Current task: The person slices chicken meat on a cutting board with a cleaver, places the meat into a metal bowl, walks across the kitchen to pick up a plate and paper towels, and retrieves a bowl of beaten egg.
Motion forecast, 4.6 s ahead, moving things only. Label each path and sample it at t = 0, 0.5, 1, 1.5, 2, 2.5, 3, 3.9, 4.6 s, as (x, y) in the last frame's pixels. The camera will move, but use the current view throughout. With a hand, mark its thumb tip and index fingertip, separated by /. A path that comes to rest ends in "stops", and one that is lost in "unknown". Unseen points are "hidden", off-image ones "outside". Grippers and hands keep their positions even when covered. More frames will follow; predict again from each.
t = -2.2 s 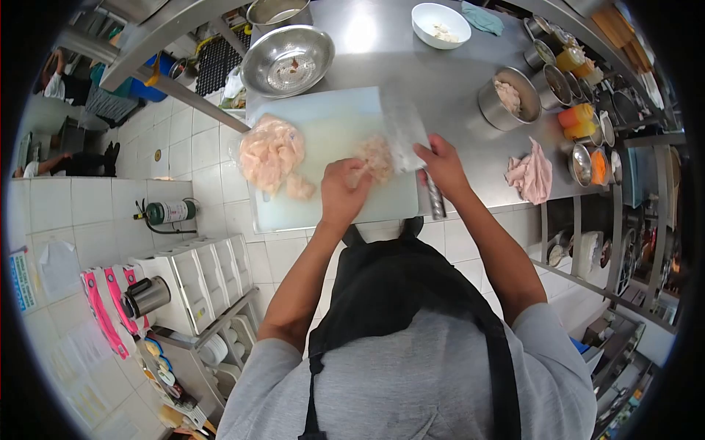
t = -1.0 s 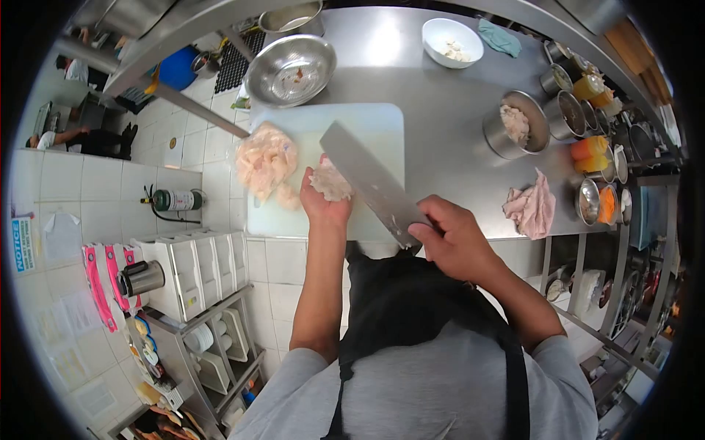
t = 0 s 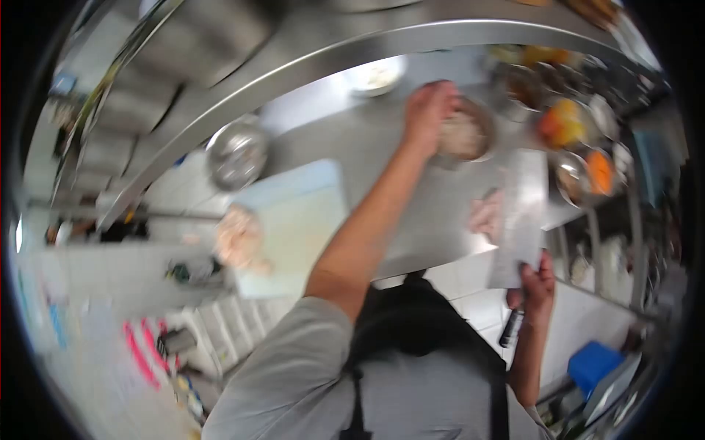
steel cleaver: (520, 225) (349, 235) (332, 236) (331, 235) (329, 237) (325, 260) (308, 232) (318, 237) (305, 250)
raw chicken piece: (260, 265) (259, 267) (240, 265) (235, 238) (324, 246) (321, 252) (326, 253) (310, 254) hidden
small raw chicken piece: hidden hidden hidden hidden (259, 245) (259, 245) (259, 245) (264, 261) (278, 264)
left hand: (444, 84)/(450, 85) (261, 273)/(260, 260) (233, 263)/(231, 251) (230, 238)/(230, 229) (303, 259)/(289, 236) (325, 259)/(323, 252) (324, 258)/(325, 251) (307, 263)/(303, 244) (304, 256)/(303, 252)
right hand: (524, 267)/(523, 251) (378, 259)/(381, 251) (354, 256)/(358, 245) (353, 257)/(358, 244) (354, 258)/(357, 245) (355, 286)/(358, 276) (337, 257)/(339, 245) (346, 260)/(351, 250) (335, 272)/(337, 264)

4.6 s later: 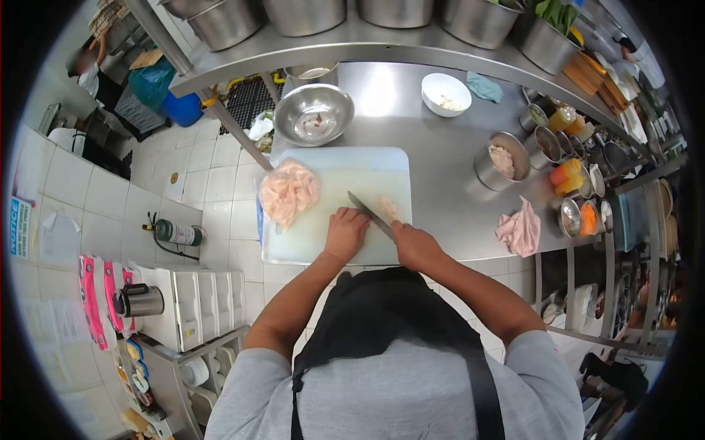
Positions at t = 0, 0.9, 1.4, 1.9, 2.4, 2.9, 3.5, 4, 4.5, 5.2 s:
steel cleaver: (373, 217) (386, 214) (385, 214) (388, 212) (386, 220) (386, 232) (381, 217) stops
small raw chicken piece: hidden hidden hidden (330, 184) (372, 228) (368, 226) hidden hidden hidden hidden
left hand: (366, 225)/(367, 220) (293, 199)/(291, 190) (312, 199)/(310, 190) (335, 184)/(328, 175) (368, 232)/(369, 227) (369, 230)/(370, 227) (309, 197)/(305, 192) (313, 189)/(310, 181) (307, 192)/(303, 188) (367, 230)/(369, 225)
right hand: (399, 244)/(402, 236) (406, 241)/(412, 232) (406, 242)/(412, 234) (407, 240)/(413, 233) (412, 247)/(414, 239) (420, 260)/(417, 251) (404, 244)/(409, 237) (403, 235)/(407, 227) stops

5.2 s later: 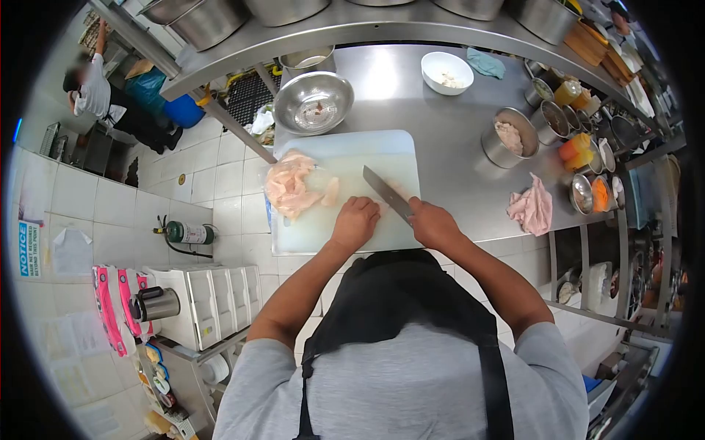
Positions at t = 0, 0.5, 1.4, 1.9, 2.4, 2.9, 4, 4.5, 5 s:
steel cleaver: (389, 196) (390, 206) (380, 202) (390, 199) (377, 209) (368, 204) (414, 190) (442, 201) (444, 206)
second batch of chopped chicken: (394, 191) (394, 191) (394, 191) (394, 191) (394, 191) (394, 191) (385, 198) (398, 201) (399, 209)
raw chicken strip: (331, 191) (331, 191) (331, 183) (361, 205) (366, 210) (356, 210) hidden hidden hidden
left hand: (375, 216)/(377, 210) (377, 211)/(378, 207) (329, 192)/(334, 182) (371, 228)/(372, 210) (358, 209)/(359, 205) (357, 210)/(358, 206) (365, 204)/(377, 191) (381, 214)/(396, 204) (393, 236)/(411, 202)
right hand: (413, 219)/(417, 210) (426, 229)/(425, 221) (407, 224)/(411, 215) (415, 222)/(418, 214) (407, 232)/(411, 225) (399, 228)/(400, 218) (433, 218)/(441, 206) (457, 229)/(466, 220) (462, 232)/(470, 226)

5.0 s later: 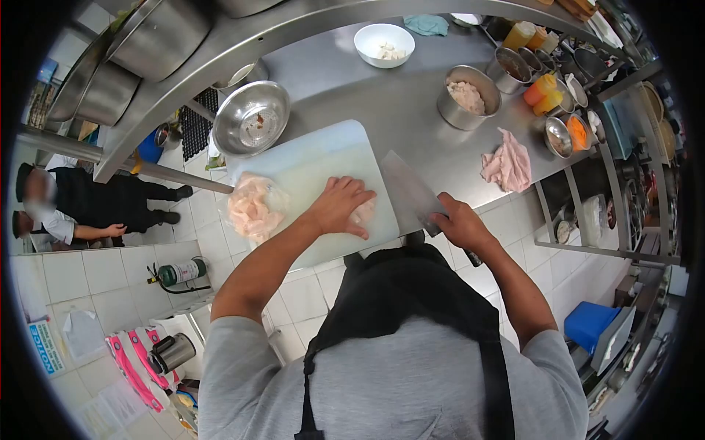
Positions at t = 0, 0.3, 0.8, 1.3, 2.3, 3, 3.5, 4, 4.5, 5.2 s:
steel cleaver: (410, 192) (399, 190) (370, 180) (371, 193) (348, 178) (343, 180) (319, 161) (332, 184) (342, 198) (332, 187)
second batch of chopped chicken: (362, 209) (353, 204) (343, 194) (353, 194) (352, 196) (351, 197) (344, 194) (347, 187) (351, 196) (348, 196)
left hand: (365, 236)/(375, 196) (363, 215)/(355, 193) (334, 198)/(324, 181) (349, 189)/(348, 184) (342, 192)/(341, 187) (337, 195)/(335, 189) (343, 199)/(341, 191) (338, 200)/(336, 192) (335, 201)/(333, 196) (332, 203)/(330, 201)
right hand: (435, 216)/(443, 206) (425, 213)/(432, 203) (403, 209)/(401, 196) (409, 226)/(406, 215) (383, 205)/(381, 195) (381, 207)/(378, 196) (350, 187)/(348, 174) (368, 211)/(365, 202) (380, 219)/(376, 207) (374, 208)/(368, 197)

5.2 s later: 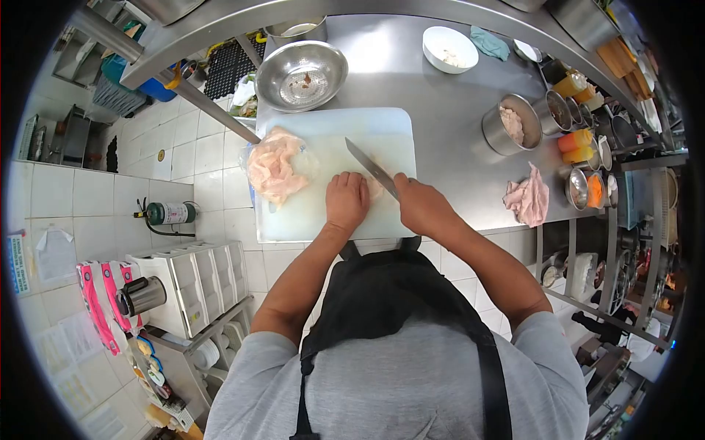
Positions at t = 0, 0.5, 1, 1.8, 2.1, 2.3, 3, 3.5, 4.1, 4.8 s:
steel cleaver: (372, 168) (364, 162) (377, 188) (368, 184) (346, 148) (362, 174) (359, 173) (341, 160) (334, 163) (333, 167)
left hand: (363, 184)/(361, 181) (371, 189)/(368, 184) (366, 190)/(364, 185) (363, 194)/(362, 189) (363, 194)/(362, 189) (357, 194)/(355, 188) (354, 199)/(353, 193) (354, 202)/(354, 197) (353, 209)/(355, 200) (349, 213)/(351, 205)
right hand: (408, 201)/(405, 189) (390, 202)/(391, 189) (410, 224)/(407, 212) (396, 220)/(396, 210) (373, 185)/(374, 173) (393, 209)/(392, 195) (388, 206)/(387, 193) (368, 190)/(370, 179) (363, 195)/(363, 181) (365, 201)/(364, 187)

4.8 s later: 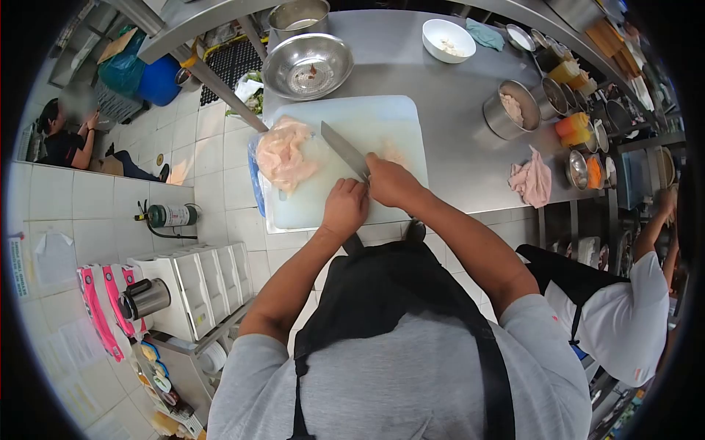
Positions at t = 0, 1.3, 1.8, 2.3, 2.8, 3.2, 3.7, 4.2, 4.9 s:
steel cleaver: (345, 151) (371, 131) (411, 134) (421, 175) (359, 179) (391, 166) (541, 164) (552, 187) (415, 161)
second batch of chopped chicken: (391, 154) (390, 190) (389, 174) (389, 178) (353, 175) (340, 167) (500, 68) (513, 110) (513, 110)
left hand: (362, 196)/(364, 189) (327, 136)/(367, 137) (385, 200)/(362, 168) (402, 195)/(371, 150) (361, 165)/(335, 152) (316, 161)/(330, 144) (493, 42)/(506, 46) (527, 57)/(529, 67) (279, 161)/(273, 152)
right hand: (378, 182)/(376, 170) (388, 148)/(388, 153) (427, 154)/(432, 147) (435, 200)/(437, 196) (378, 210)/(381, 203) (434, 203)/(439, 194) (550, 201)/(547, 197) (556, 214)/(553, 211) (440, 185)/(440, 176)

